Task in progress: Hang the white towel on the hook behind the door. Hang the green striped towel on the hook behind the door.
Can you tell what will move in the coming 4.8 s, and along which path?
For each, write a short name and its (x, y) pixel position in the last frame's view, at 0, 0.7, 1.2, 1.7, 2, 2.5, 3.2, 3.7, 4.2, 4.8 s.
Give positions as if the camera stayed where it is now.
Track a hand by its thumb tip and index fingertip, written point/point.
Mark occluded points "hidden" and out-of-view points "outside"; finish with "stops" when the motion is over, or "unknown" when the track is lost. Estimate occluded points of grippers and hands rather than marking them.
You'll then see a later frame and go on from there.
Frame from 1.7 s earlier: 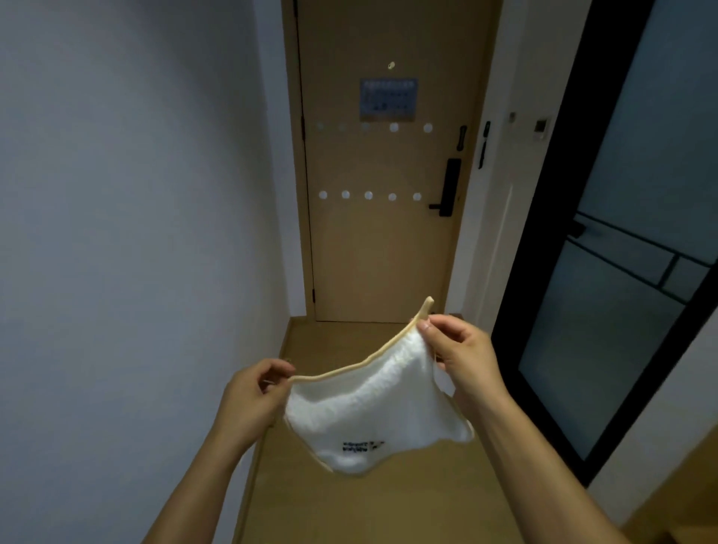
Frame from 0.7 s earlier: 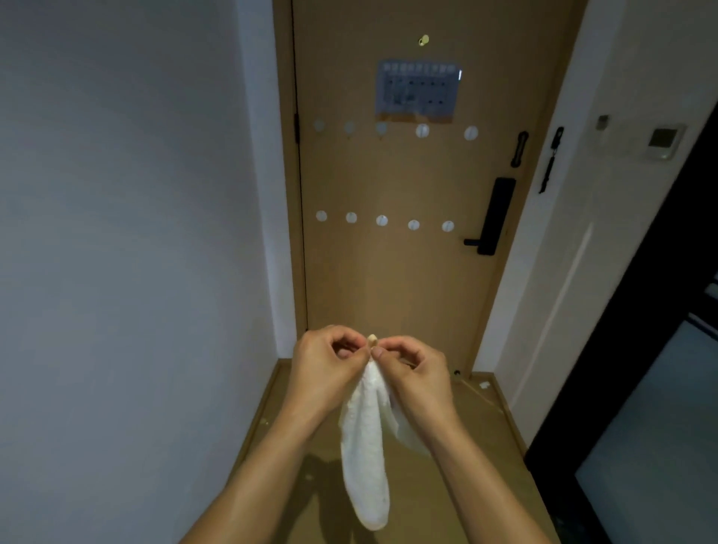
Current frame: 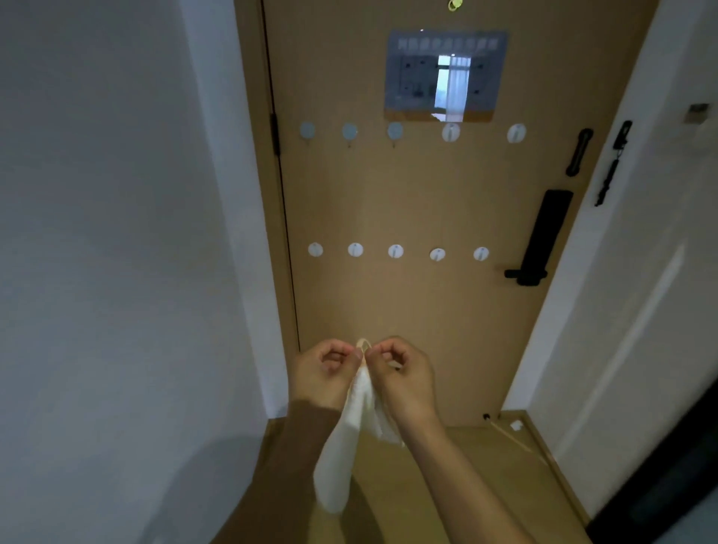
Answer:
white towel with yellow trim: (349, 432) (330, 309) (317, 295) (315, 291) (316, 294) (318, 291) (318, 291) hidden hidden hidden
left hand: (355, 355)/(356, 361) (325, 262)/(327, 262) (311, 252)/(314, 253) (311, 256)/(313, 259) (311, 263)/(310, 261) (304, 261)/(294, 255) (264, 320)/(234, 317) outside unknown
right hand: (371, 357)/(369, 363) (335, 261)/(333, 262) (321, 253)/(319, 255) (320, 260)/(316, 261) (322, 256)/(319, 262) (313, 258)/(312, 252) (271, 313)/(253, 297) outside/(217, 529) unknown

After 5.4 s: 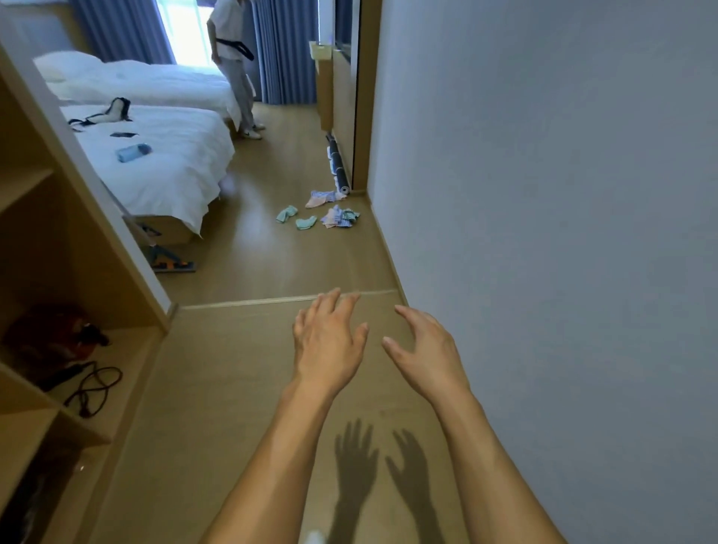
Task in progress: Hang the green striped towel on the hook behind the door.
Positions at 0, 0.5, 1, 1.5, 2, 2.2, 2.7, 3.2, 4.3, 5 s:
left hand: (364, 320)/(354, 286) (334, 226)/(328, 206) (325, 161)/(316, 148) (310, 138)/(303, 128) (294, 122)/(290, 114) (289, 120)/(286, 113) (283, 106)/(278, 102) (275, 116)/(270, 115) (279, 200)/(276, 202) (287, 204)/(285, 202)
right hand: (384, 336)/(396, 302) (344, 233)/(355, 214) (334, 166)/(338, 154) (317, 144)/(321, 134) (303, 124)/(309, 118) (300, 121)/(305, 116) (295, 107)/(297, 105) (288, 111)/(291, 110) (288, 194)/(288, 194) (290, 202)/(289, 203)

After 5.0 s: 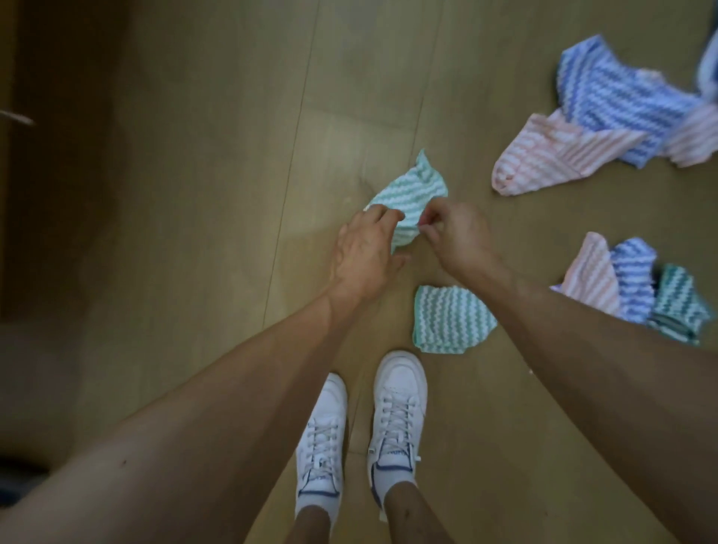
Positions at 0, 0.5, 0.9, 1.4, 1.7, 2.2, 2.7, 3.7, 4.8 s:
light green striped towel: (408, 199) (716, 130) hidden hidden hidden hidden hidden hidden hidden

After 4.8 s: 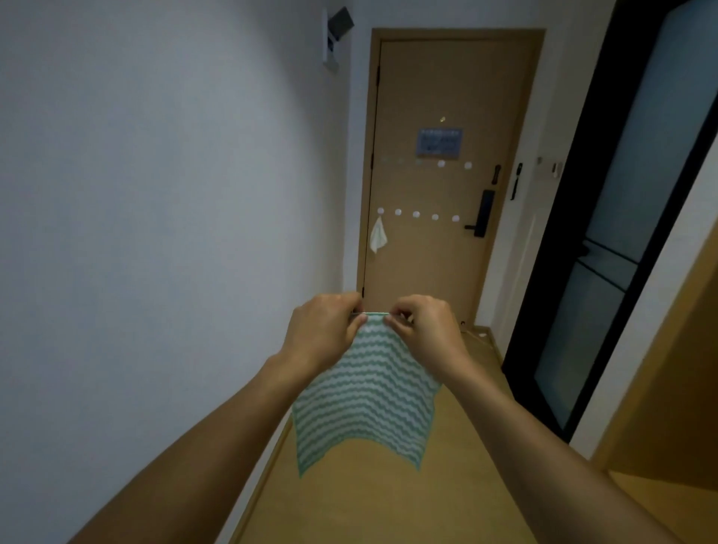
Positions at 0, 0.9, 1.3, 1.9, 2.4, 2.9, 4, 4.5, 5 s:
light green striped towel: (367, 390) (371, 275) (382, 248) (392, 232) (395, 219) (400, 217) (397, 220) stops
left hand: (368, 311)/(360, 313) (375, 237)/(372, 239) (381, 219)/(378, 221) (392, 209)/(390, 213) (395, 201)/(393, 204) (399, 200)/(397, 203) (396, 207)/(394, 211) stops
right hand: (386, 314)/(389, 323) (382, 243)/(383, 246) (388, 223)/(390, 227) (397, 212)/(399, 216) (402, 205)/(402, 209) (406, 203)/(407, 206) (407, 211)/(405, 214) (404, 219)/(403, 221) (401, 210)/(399, 209)

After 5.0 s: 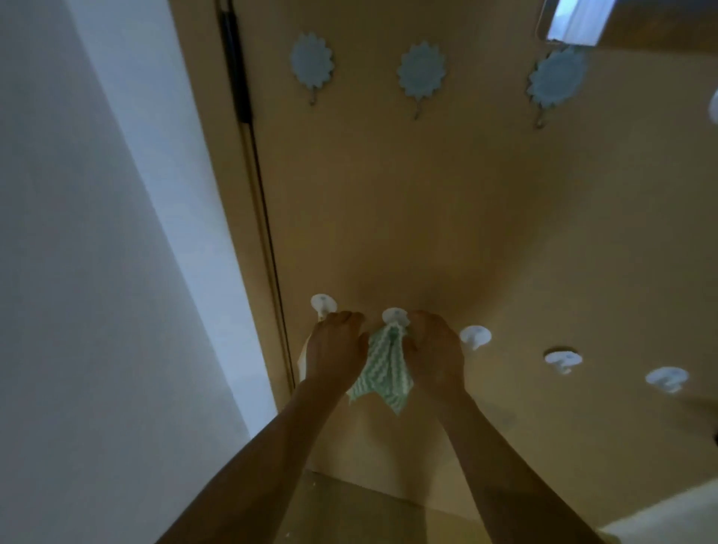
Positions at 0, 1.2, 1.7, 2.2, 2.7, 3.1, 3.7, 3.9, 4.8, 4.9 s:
left hand: (362, 332)/(362, 327) outside unknown
right hand: (408, 336)/(402, 320) outside unknown

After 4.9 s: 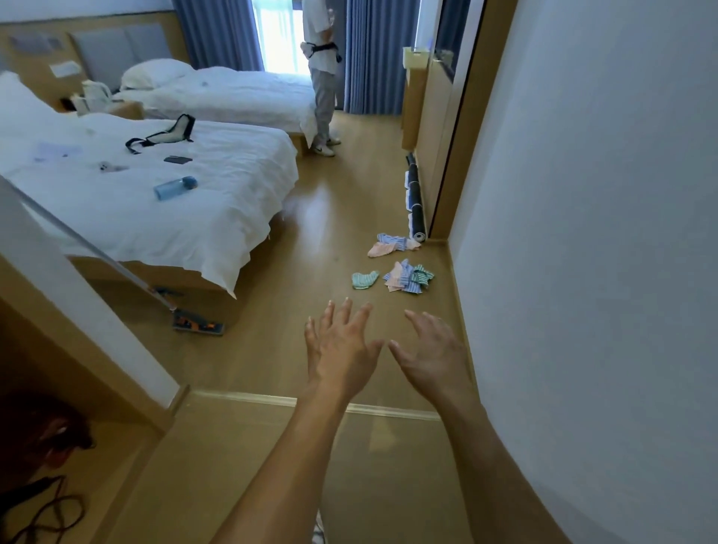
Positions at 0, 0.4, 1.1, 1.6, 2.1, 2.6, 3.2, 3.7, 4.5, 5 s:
light green striped towel: (363, 280) (363, 280) (363, 280) (363, 280) (363, 280) (363, 280) (363, 280) (367, 266) (387, 155) (397, 103)
left hand: (382, 333)/(368, 297) (377, 233)/(371, 208) (363, 179)/(358, 166) (370, 165)/(364, 156) (365, 165)/(362, 160) (357, 210)/(355, 208) (361, 268)/(359, 265) (366, 257)/(366, 253) (389, 156)/(385, 152) (399, 100)/(402, 98)
right hand: (390, 338)/(407, 307) (384, 239)/(400, 223) (379, 183)/(388, 175) (393, 166)/(397, 163) (385, 166)/(389, 164) (377, 210)/(379, 211) (378, 269)/(380, 270) (371, 258)/(372, 258) (393, 153)/(393, 149) (409, 96)/(407, 91)

